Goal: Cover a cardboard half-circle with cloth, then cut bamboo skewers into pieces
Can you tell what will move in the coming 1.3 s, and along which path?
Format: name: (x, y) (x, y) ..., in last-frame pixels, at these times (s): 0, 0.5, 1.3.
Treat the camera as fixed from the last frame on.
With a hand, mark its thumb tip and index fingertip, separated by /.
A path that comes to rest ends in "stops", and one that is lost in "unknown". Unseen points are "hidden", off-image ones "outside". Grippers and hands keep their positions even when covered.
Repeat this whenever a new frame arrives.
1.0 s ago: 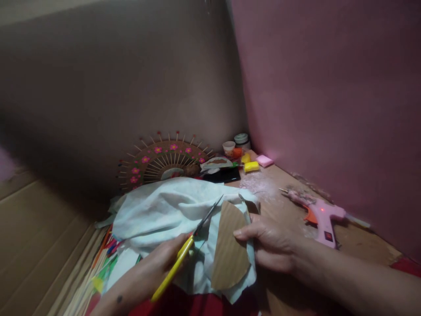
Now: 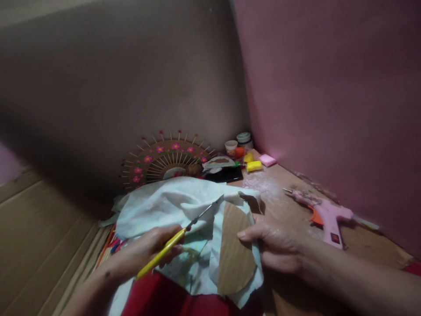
scissors with yellow and red handles: (184, 230) (188, 217) (180, 202)
cardboard half-circle with cloth backing: (235, 251) (236, 252) (236, 242)
left hand: (185, 249)/(178, 253) (186, 230)/(182, 237) (182, 202)/(182, 210)
right hand: (247, 246)/(223, 217) (246, 249)/(220, 225) (247, 247)/(226, 223)

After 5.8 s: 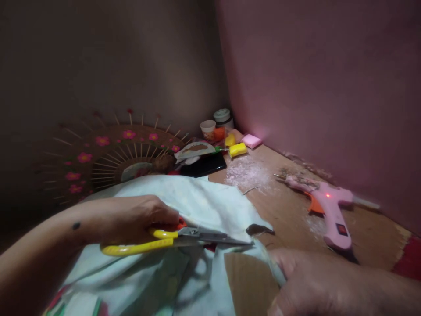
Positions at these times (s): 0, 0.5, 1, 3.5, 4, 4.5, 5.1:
scissors with yellow and red handles: (176, 237) (178, 238) (180, 238) outside (51, 247) (96, 259) (154, 276)
cardboard half-circle with cloth backing: hidden hidden (258, 298) hidden (216, 290) (224, 258) (221, 283)
large pale blue cloth: (164, 241) (164, 241) (164, 241) (55, 244) (37, 250) stops

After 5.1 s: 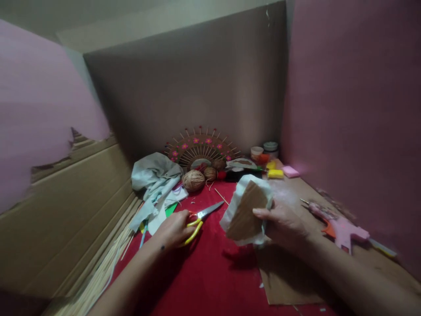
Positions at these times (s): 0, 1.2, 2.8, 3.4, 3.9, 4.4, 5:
scissors with yellow and red handles: (199, 219) (192, 221) (204, 235) (234, 243) (240, 240) (235, 245) (235, 243)
cardboard half-circle with cloth backing: (247, 212) (247, 212) (258, 197) (262, 194) stops
left hand: (196, 225)/(192, 225) (232, 228)/(241, 226) (200, 250)/(198, 245) (224, 261)/(221, 236) (230, 256)/(227, 248) (226, 263)/(224, 250) (229, 259)/(222, 251)
right hand: (255, 213)/(249, 196) (254, 210)/(247, 189) (264, 196)/(263, 183) (267, 195)/(272, 186) stops

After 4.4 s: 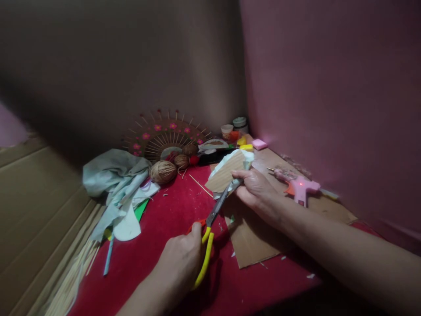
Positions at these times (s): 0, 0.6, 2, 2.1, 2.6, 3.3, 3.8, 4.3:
scissors with yellow and red handles: (208, 227) (207, 226) (193, 224) (174, 221) (183, 219) (206, 208) (213, 209) (171, 207)
cardboard half-circle with cloth backing: (226, 173) (225, 174) (225, 177) (223, 176) (222, 178) stops
left hand: (201, 247)/(200, 234) (203, 242)/(197, 236) (189, 240)/(192, 227) (180, 233)/(181, 222) (181, 231)/(182, 226) (198, 221)/(198, 216) (207, 223)/(204, 220) (170, 221)/(169, 220)
right hand: (231, 174)/(237, 162) (231, 174)/(236, 165) (229, 176)/(234, 165) (229, 175)/(233, 164) (226, 177)/(227, 165) (215, 187)/(217, 171) (215, 187)/(217, 171) (222, 181)/(222, 164)

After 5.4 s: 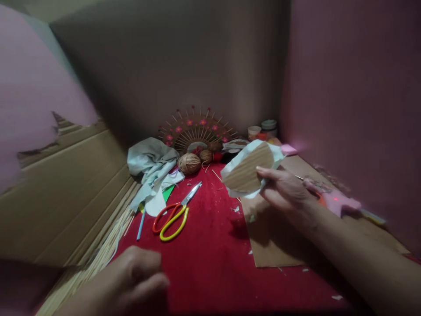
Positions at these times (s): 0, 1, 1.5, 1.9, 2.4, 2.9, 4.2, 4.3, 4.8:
cardboard half-circle with cloth backing: (249, 170) (239, 184) (327, 133) hidden (323, 137) (261, 166) (260, 179) stops
pink hot glue gun: (335, 202) (335, 202) (335, 202) (276, 192) (214, 182) (227, 173) (235, 187) stops
left hand: (167, 283)/(149, 305) (230, 202)/(228, 195) (248, 195)/(250, 202) unknown
right hand: (256, 168)/(254, 151) (245, 184)/(245, 172) (322, 138)/(320, 107) unknown

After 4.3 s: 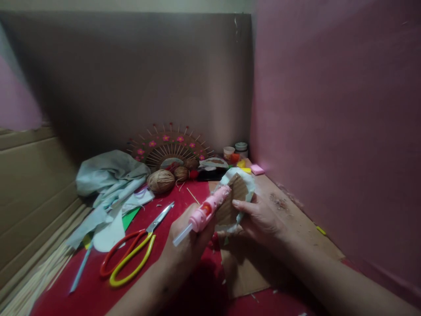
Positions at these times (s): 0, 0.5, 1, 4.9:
cardboard half-circle with cloth backing: (233, 200) (234, 198) (237, 193) (269, 149)
pink hot glue gun: (209, 209) (208, 211) (208, 212) (245, 218)
left hand: (212, 219)/(211, 221) (211, 218)/(210, 220) (214, 221)/(212, 224) (236, 227)/(235, 217)
right hand: (233, 203)/(232, 189) (235, 199)/(235, 185) (239, 193)/(238, 179) (279, 149)/(277, 136)

